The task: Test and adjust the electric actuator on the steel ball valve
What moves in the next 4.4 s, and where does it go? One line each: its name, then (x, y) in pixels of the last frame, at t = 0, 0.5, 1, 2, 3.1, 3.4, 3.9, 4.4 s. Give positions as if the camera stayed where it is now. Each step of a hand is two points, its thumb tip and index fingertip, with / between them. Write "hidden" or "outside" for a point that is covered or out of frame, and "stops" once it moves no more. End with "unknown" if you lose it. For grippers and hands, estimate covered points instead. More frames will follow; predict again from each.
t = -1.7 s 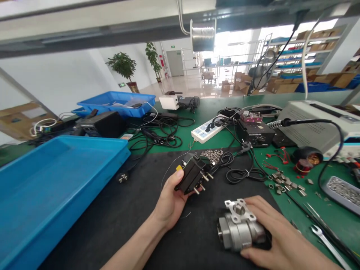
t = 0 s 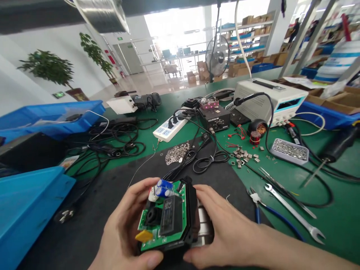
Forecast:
black electric actuator with green circuit board: (168, 216) (172, 217) (177, 210) (182, 225) (193, 222) (193, 217) (187, 221) (191, 209)
steel ball valve: (202, 227) (201, 234) (201, 236) (209, 245) (224, 224) (225, 220) (221, 222) (220, 214)
black power cord with plug: (188, 159) (188, 159) (188, 159) (188, 159) (188, 159) (188, 159) (188, 159) (182, 135)
left hand: (164, 246)/(154, 181) (171, 241)/(160, 180) (178, 236)/(165, 182) (189, 237)/(177, 194) (203, 265)/(179, 179) (201, 262)/(181, 174) (183, 152)/(180, 150) (186, 134)/(180, 130)
right hand: (192, 263)/(186, 193) outside/(185, 192) (193, 261)/(185, 194) (204, 258)/(187, 200) (215, 250)/(200, 202) outside/(209, 172) (205, 259)/(204, 185) (213, 247)/(203, 182)

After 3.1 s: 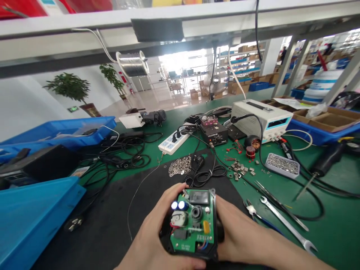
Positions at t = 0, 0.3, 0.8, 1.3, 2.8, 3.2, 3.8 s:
black electric actuator with green circuit board: (193, 224) (193, 219) (188, 223) (191, 216) (203, 189) (203, 190) (203, 193)
steel ball valve: (220, 231) (220, 224) (217, 226) (216, 221) (196, 216) hidden hidden
black power cord with plug: (196, 165) (196, 165) (196, 165) (184, 149) (162, 150) (169, 149) (183, 153)
white power strip: (174, 140) (174, 140) (174, 140) (174, 140) (174, 140) (176, 138) (169, 148)
left hand: (200, 263)/(182, 187) (199, 259)/(184, 183) (185, 164)/(183, 163) (188, 148)/(183, 145) (169, 153)/(164, 145) (171, 148)/(164, 138) (165, 164)/(158, 152)
right hand: (212, 255)/(199, 209) outside/(207, 182) (203, 260)/(202, 193) (209, 247)/(202, 192) (198, 209)/(215, 179) unknown

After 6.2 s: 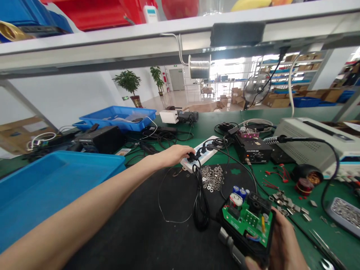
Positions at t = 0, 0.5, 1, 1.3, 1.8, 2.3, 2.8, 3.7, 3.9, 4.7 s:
black electric actuator with green circuit board: hidden (246, 221) (247, 221) (247, 220) (239, 231) (238, 229) (235, 229) (240, 226) (241, 227) (240, 230)
steel ball valve: hidden (233, 248) (235, 249) (242, 254) (267, 269) (256, 264) (256, 268) (266, 265) stops
black power cord with plug: (192, 157) (194, 158) (192, 159) (192, 158) (193, 160) (193, 160) (193, 160) (193, 160) (193, 160) (179, 163)
left hand: (190, 157)/(194, 156) (193, 158)/(195, 157) (193, 159)/(193, 157) (192, 160)/(196, 155) outside/(215, 207) (254, 254)/(220, 209) (248, 259)/(219, 211) (201, 191)/(198, 176) (193, 157)/(188, 152) (182, 166)/(174, 162)

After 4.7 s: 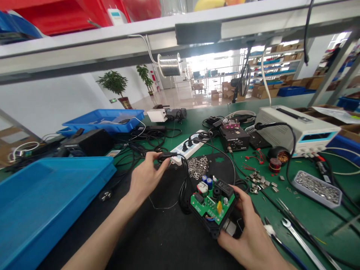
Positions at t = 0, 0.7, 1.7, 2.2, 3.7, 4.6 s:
black electric actuator with green circuit board: (213, 204) (207, 212) (187, 219) (171, 228) outside outside
steel ball valve: (230, 227) (233, 229) outside outside outside outside
black power cord with plug: (164, 157) (125, 231) stops
left hand: (165, 159)/(159, 156) (210, 258)/(207, 179) (188, 223)/(196, 206) (163, 237)/(181, 212) unknown
right hand: (224, 226)/(228, 186) (218, 241)/(222, 190) outside/(204, 255) outside/(203, 255) outside/(233, 256) outside/(234, 255)

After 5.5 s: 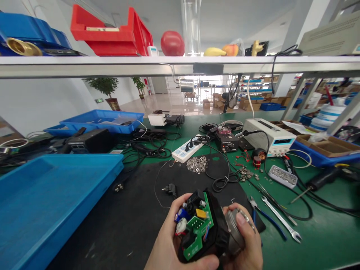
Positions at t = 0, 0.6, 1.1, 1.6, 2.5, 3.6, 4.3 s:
black electric actuator with green circuit board: (201, 227) (199, 206) (201, 196) (203, 193) (208, 192) (204, 190) (204, 190)
steel ball valve: (236, 231) (220, 234) (221, 226) (216, 225) (215, 230) stops
left hand: (219, 254)/(192, 195) (204, 210)/(201, 193) (206, 193)/(208, 198) (209, 191)/(210, 194) (212, 189)/(219, 181) (190, 165)/(193, 163) (197, 170)/(198, 169)
right hand: (238, 214)/(233, 208) (230, 207)/(228, 207) (227, 214)/(223, 214) (217, 228)/(229, 237) (219, 241)/(219, 214) (216, 245)/(219, 213) (230, 222)/(229, 212)

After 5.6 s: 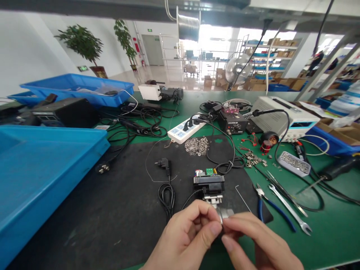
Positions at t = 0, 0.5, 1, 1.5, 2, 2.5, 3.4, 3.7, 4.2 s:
small metal washer: (220, 220) (231, 206) (222, 203) (219, 201) hidden hidden hidden hidden hidden
left hand: (221, 221)/(219, 227) (205, 217)/(210, 218) (205, 210)/(211, 211) (209, 206)/(209, 211) (210, 208)/(204, 211) (191, 196)/(188, 199) (135, 151)/(141, 150) (139, 154)/(142, 153) (161, 173)/(161, 164)

